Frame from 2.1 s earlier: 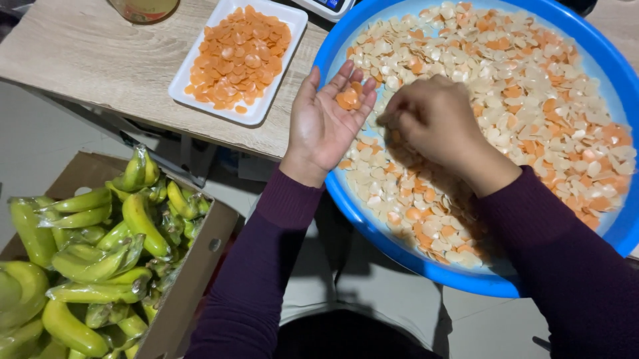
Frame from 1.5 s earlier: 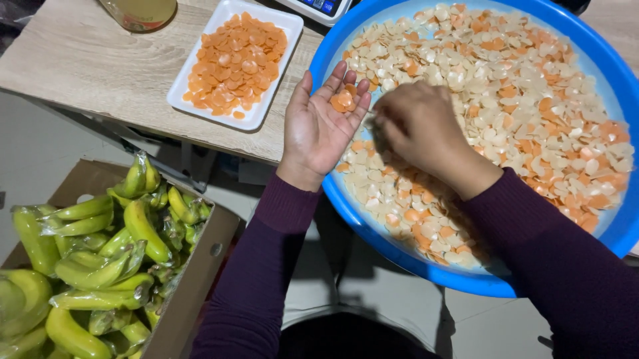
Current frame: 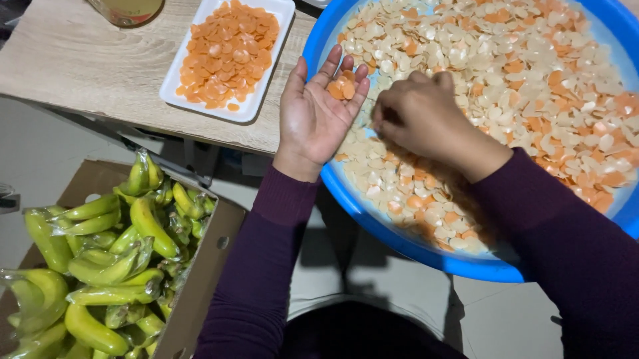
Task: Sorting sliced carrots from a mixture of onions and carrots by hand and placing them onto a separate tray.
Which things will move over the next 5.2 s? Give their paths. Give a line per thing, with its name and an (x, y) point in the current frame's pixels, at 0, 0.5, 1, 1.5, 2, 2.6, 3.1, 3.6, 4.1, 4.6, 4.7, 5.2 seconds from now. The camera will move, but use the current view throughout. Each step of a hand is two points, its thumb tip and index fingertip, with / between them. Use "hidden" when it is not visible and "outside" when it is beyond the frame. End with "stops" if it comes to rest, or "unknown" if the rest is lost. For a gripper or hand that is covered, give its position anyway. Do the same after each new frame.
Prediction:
handful of orange carrot slices: (342, 86) (346, 88) (347, 90) (347, 89) (346, 89) (350, 91) (351, 93) (343, 91) (341, 90) (346, 94) (352, 96) (357, 100)
left hand: (304, 59)/(336, 51) (308, 60)/(342, 54) (308, 59)/(342, 53) (310, 59)/(343, 53) (310, 57)/(343, 52) (315, 59)/(348, 55) (317, 59)/(349, 55) (308, 60)/(340, 54) (304, 59)/(336, 51) (312, 58)/(344, 53) (318, 57)/(353, 58) (328, 57)/(365, 61)
right hand: (378, 122)/(383, 125) (395, 100)/(388, 102) (386, 110)/(386, 118) (407, 123)/(398, 115) (391, 129)/(387, 125) (394, 142)/(389, 133) (403, 87)/(407, 91) (419, 186)/(380, 125) (434, 88)/(424, 76) (422, 97)/(420, 94) (413, 81)/(413, 83) (406, 72)/(404, 65)

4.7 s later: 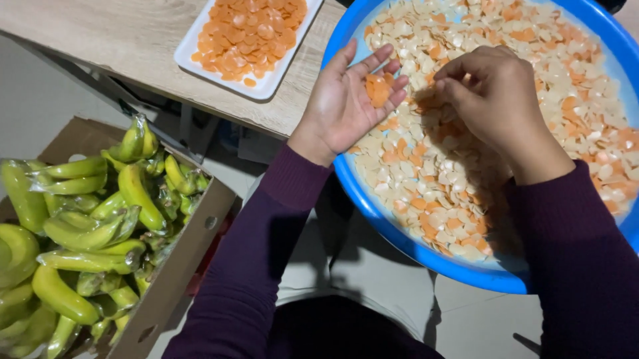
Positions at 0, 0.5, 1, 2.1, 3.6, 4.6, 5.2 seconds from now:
handful of orange carrot slices: (378, 89) (382, 94) (376, 89) (378, 90) (367, 83) (370, 84) (334, 43)
left hand: (353, 44)/(386, 51) (362, 45)/(396, 56) (353, 46)/(385, 51) (356, 46)/(389, 50) (339, 45)/(368, 44) (345, 44)/(374, 44) outside/(330, 8)
right hand: (439, 84)/(439, 86) (437, 73)/(436, 66) (422, 105)/(426, 102) (446, 77)/(440, 76) (422, 107)/(429, 100) (431, 79)/(435, 75) (439, 59)/(447, 30)

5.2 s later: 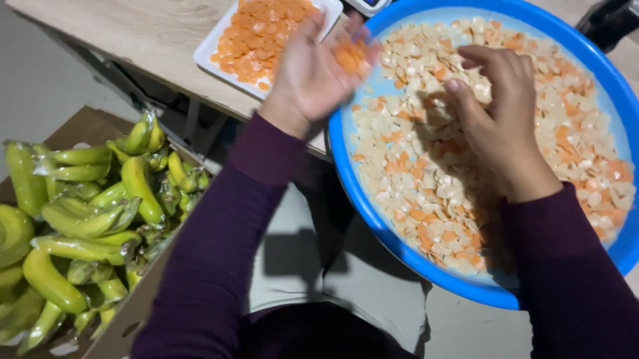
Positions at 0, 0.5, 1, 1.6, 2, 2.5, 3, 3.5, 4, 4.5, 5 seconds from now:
left hand: (323, 14)/(350, 24) outside (351, 23)/(368, 9) (367, 74)/(385, 72) (358, 72)/(378, 69) (362, 72)/(383, 71) (380, 76)/(404, 84) (370, 73)/(396, 77) (370, 72)/(398, 76) (369, 72)/(397, 74) (374, 73)/(402, 79)
right hand: (449, 78)/(458, 52) (458, 91)/(468, 65) (438, 184)/(422, 141) (445, 136)/(442, 124) (407, 152)/(403, 127) (436, 116)/(439, 109) (445, 93)/(445, 91) (427, 110)/(431, 108) (458, 109)/(459, 102) (451, 114)/(459, 106) (452, 91)/(447, 81)

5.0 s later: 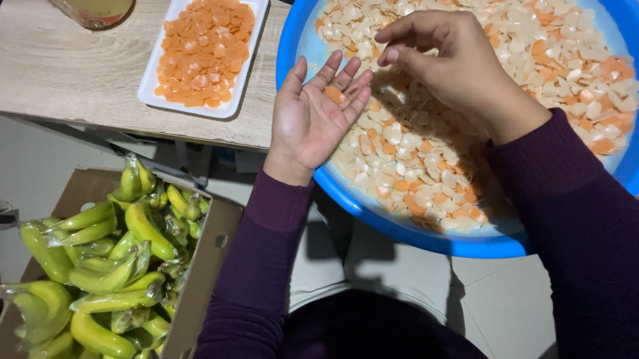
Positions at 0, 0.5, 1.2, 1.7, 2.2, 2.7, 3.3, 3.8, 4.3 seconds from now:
small bunch of orange carrot slices: (334, 95) (332, 92) (338, 94) (349, 95) (336, 95) (337, 94) (327, 87) (340, 93) (326, 88)
left hand: (304, 59)/(337, 55) (300, 58)/(331, 53) (309, 57)/(346, 56) (304, 56)/(349, 57) (307, 57)/(346, 57) (310, 58)/(349, 58) (296, 61)/(327, 52) (310, 60)/(344, 56) (294, 61)/(322, 47)
right hand: (389, 52)/(382, 44) (393, 73)/(405, 70) (363, 67)/(361, 70) (385, 50)/(375, 47) (350, 99)/(354, 100) (356, 80)/(355, 83) (402, 76)/(400, 68) (378, 50)/(372, 51) (370, 99)/(378, 93)

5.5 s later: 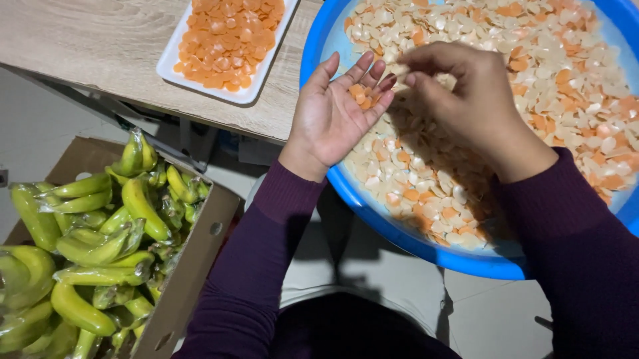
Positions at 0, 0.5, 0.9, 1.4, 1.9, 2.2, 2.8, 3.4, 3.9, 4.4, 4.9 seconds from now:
small bunch of orange carrot slices: (362, 96) (352, 90) (353, 93) (350, 90) (356, 92) (355, 92) (365, 98) (358, 94) (359, 94) (364, 94) hidden
left hand: (336, 57)/(368, 57) (322, 55)/(353, 47) (325, 57)/(356, 50) (321, 55)/(351, 48) (326, 58)/(357, 53) (324, 57)/(355, 51) (337, 58)/(371, 57) (327, 58)/(358, 53) (329, 57)/(359, 52) (329, 57)/(361, 53) outside
right hand: (408, 77)/(401, 63) (389, 134)/(391, 132) (412, 84)/(410, 85) (387, 149)/(391, 146) (395, 116)/(396, 116) (388, 143)/(393, 142) (406, 80)/(402, 72) (395, 132)/(401, 129) (400, 112)/(411, 118) (403, 75)/(396, 66) (475, 19)/(472, 7)

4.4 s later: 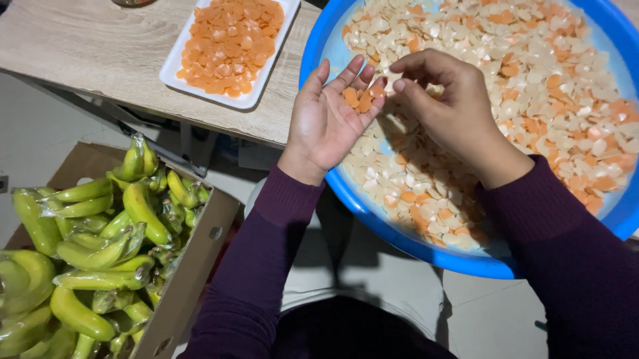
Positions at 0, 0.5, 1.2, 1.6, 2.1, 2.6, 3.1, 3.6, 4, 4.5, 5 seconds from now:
pale orange carrot slice: hidden hidden hidden hidden hidden hidden (369, 109) (361, 108) (364, 109) (352, 103) (355, 107)
left hand: (327, 61)/(357, 58) outside outside outside (327, 59)/(343, 54) (330, 61)/(347, 57) (354, 77)/(377, 77) (343, 79)/(367, 75) (347, 81)/(373, 79) (330, 78)/(356, 70) (335, 79)/(365, 73)
right hand: (398, 79)/(391, 70) (466, 25)/(463, 14) (490, 39)/(487, 37) (435, 166)/(409, 91) (451, 96)/(444, 84) (402, 148)/(406, 136) (410, 82)/(404, 73) (404, 146)/(407, 140) (421, 93)/(423, 88) (425, 97)/(420, 84) (402, 113)/(405, 97)

